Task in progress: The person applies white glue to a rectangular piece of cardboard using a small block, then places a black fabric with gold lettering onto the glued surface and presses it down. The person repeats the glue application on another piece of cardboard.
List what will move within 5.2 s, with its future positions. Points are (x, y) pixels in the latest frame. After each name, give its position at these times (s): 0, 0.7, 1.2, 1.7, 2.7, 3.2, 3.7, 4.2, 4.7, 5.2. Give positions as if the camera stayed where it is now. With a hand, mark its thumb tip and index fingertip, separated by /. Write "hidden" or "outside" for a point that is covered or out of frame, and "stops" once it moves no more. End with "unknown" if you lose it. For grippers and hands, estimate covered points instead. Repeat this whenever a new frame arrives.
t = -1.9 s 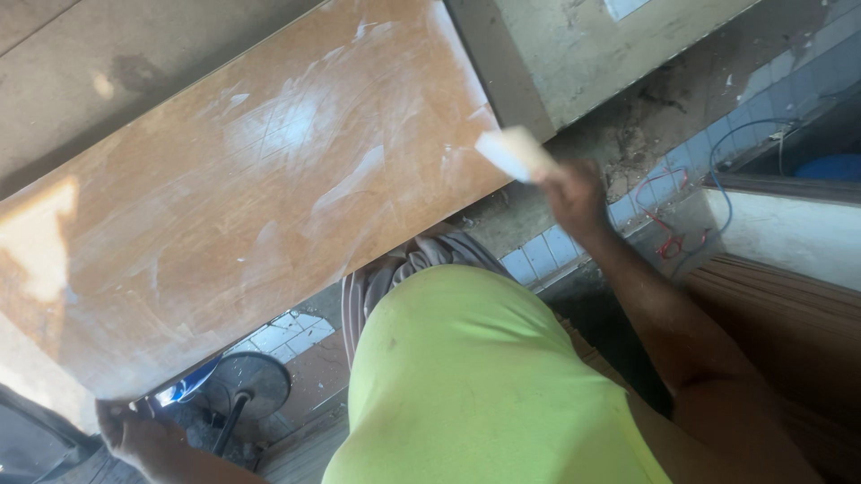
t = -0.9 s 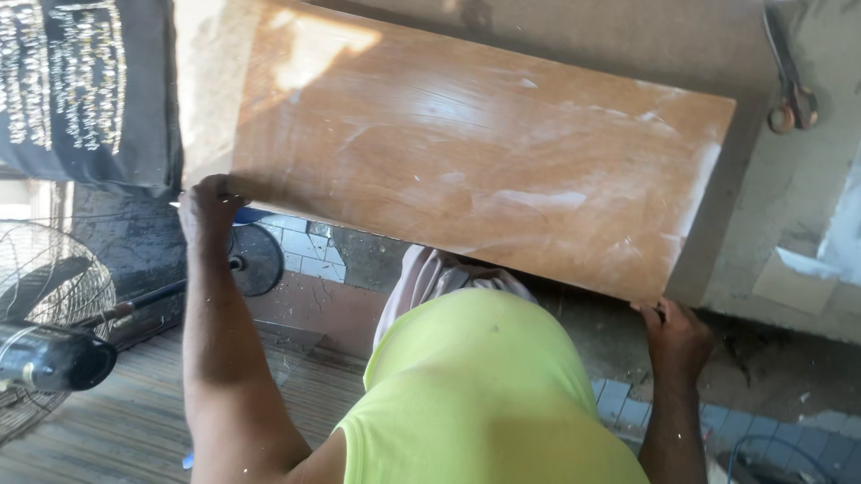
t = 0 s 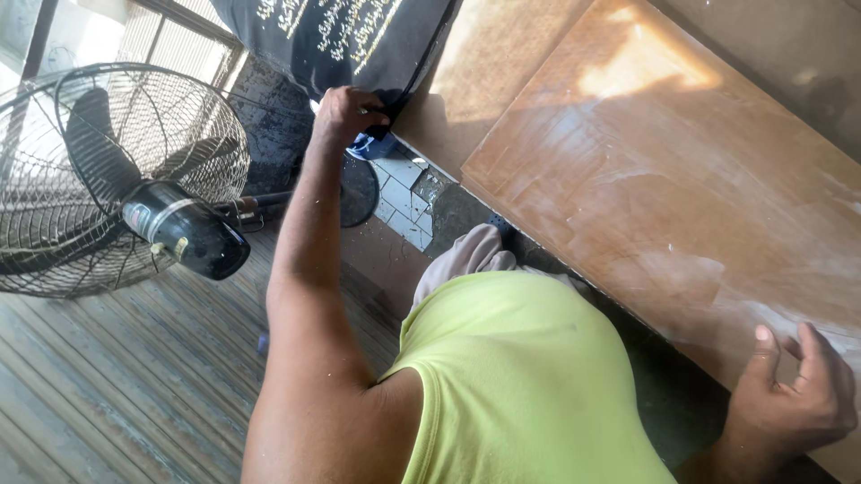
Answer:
black fabric with gold lettering: (343, 34) outside outside outside (525, 195) (659, 408) (645, 400) (671, 384) (737, 216) (736, 161)
left hand: (382, 120)/(379, 104) (392, 99)/(387, 90) (351, 60)/(359, 63) outside (602, 12)/(597, 30) (492, 69)/(505, 63) unknown
right hand: (764, 354)/(791, 349) (689, 267)/(708, 261) (663, 236)/(684, 230) (668, 194)/(698, 189) (619, 473)/(663, 435) outside outside outside outside outside

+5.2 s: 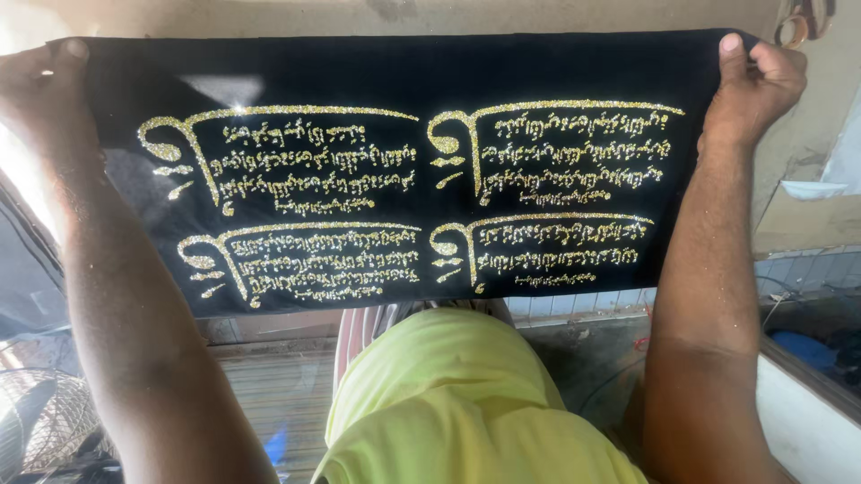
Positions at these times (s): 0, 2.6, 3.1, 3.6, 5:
black fabric with gold lettering: (420, 172) (436, 168) (431, 190) (453, 196) (433, 148)
right hand: (727, 47)/(736, 53) (784, 151)/(770, 147) (675, 256)/(691, 249) (688, 280)/(697, 279) (602, 116)/(671, 45)

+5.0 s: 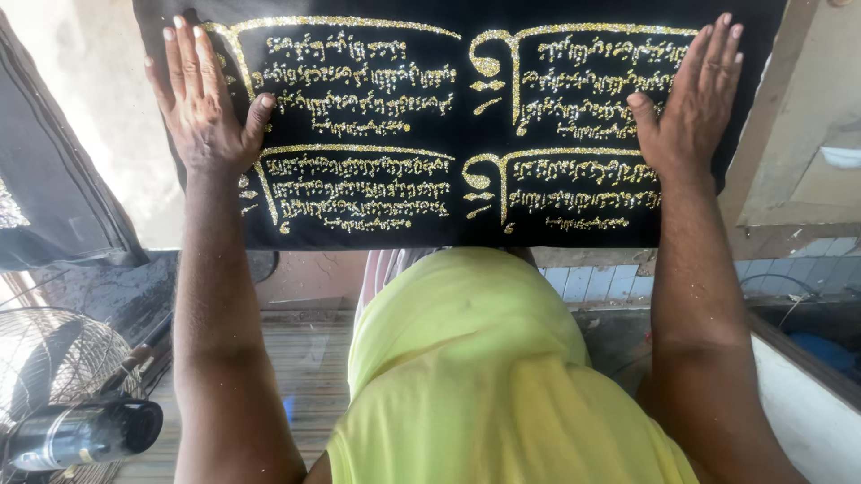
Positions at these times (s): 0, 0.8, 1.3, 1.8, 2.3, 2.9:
black fabric with gold lettering: (460, 121) (453, 121) (452, 126) (462, 132) (471, 148) (470, 153)
left hand: (270, 96)/(193, 31) (257, 65)/outside (245, 64)/(163, 0) (270, 163)/(193, 107) (266, 173)/(192, 121) (274, 218)/(198, 170)
right hand: (632, 97)/(708, 27) (637, 71)/(715, 7) (650, 71)/(723, 10) (624, 153)/(700, 87) (639, 165)/(714, 98) (628, 219)/(698, 160)

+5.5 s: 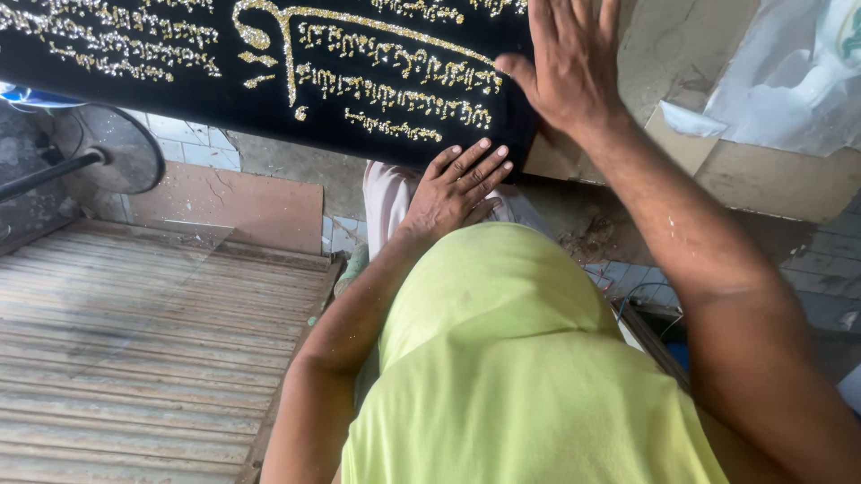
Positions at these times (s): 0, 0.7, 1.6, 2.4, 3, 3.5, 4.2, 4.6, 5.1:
black fabric with gold lettering: (256, 47) (259, 52) (258, 21) outside outside outside outside outside outside
left hand: (493, 204)/(508, 165) (492, 146)/(484, 102) (501, 142)/(476, 74) outside outside outside outside outside outside

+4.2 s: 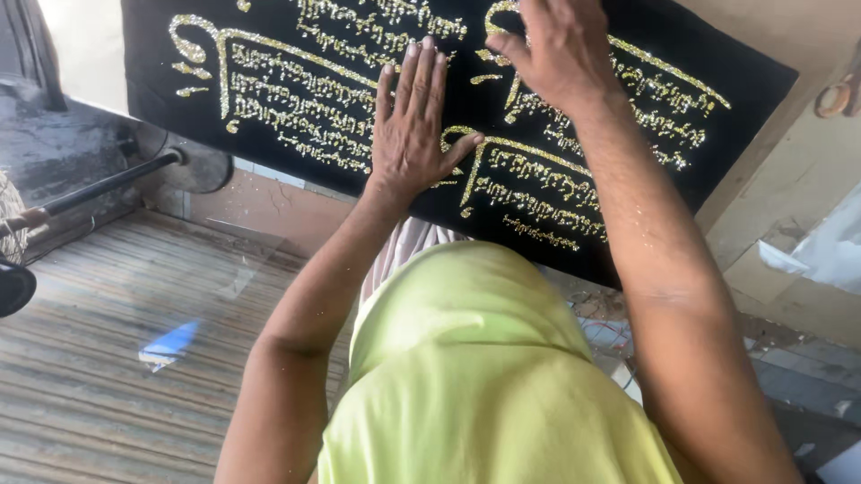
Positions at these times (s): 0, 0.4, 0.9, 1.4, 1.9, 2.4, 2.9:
black fabric with gold lettering: (451, 101) (450, 91) (419, 65) (421, 27) (418, 42) (416, 59) (419, 64)
left hand: (487, 138)/(440, 61) (461, 136)/(421, 56) outside outside outside outside outside
right hand: (481, 55)/outside (447, 43)/outside (432, 7)/outside (450, 7)/outside (487, 42)/outside (644, 78)/(715, 57) (411, 65)/(503, 19)

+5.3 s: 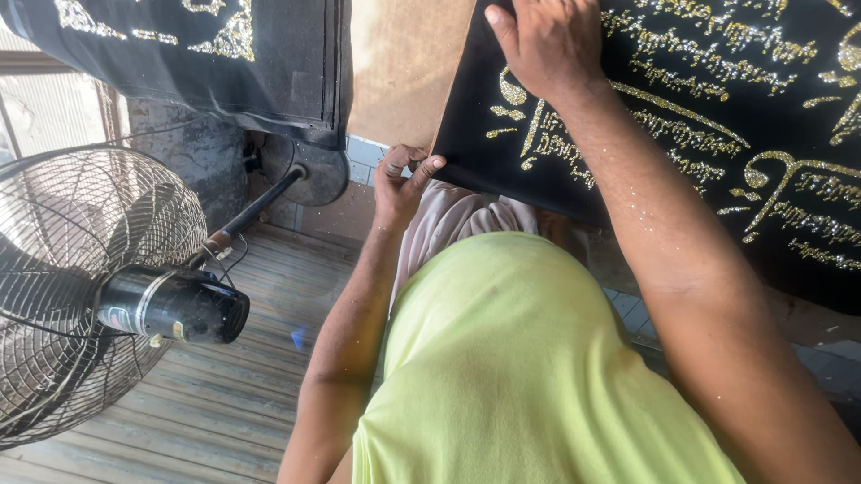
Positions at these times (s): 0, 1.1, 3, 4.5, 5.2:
black fabric with gold lettering: (700, 114) (710, 98) (774, 66) (732, 210) (747, 215)
left hand: (443, 163)/(427, 163) (429, 159)/(426, 154) outside (690, 276)/(716, 216) (695, 280)/(757, 247)

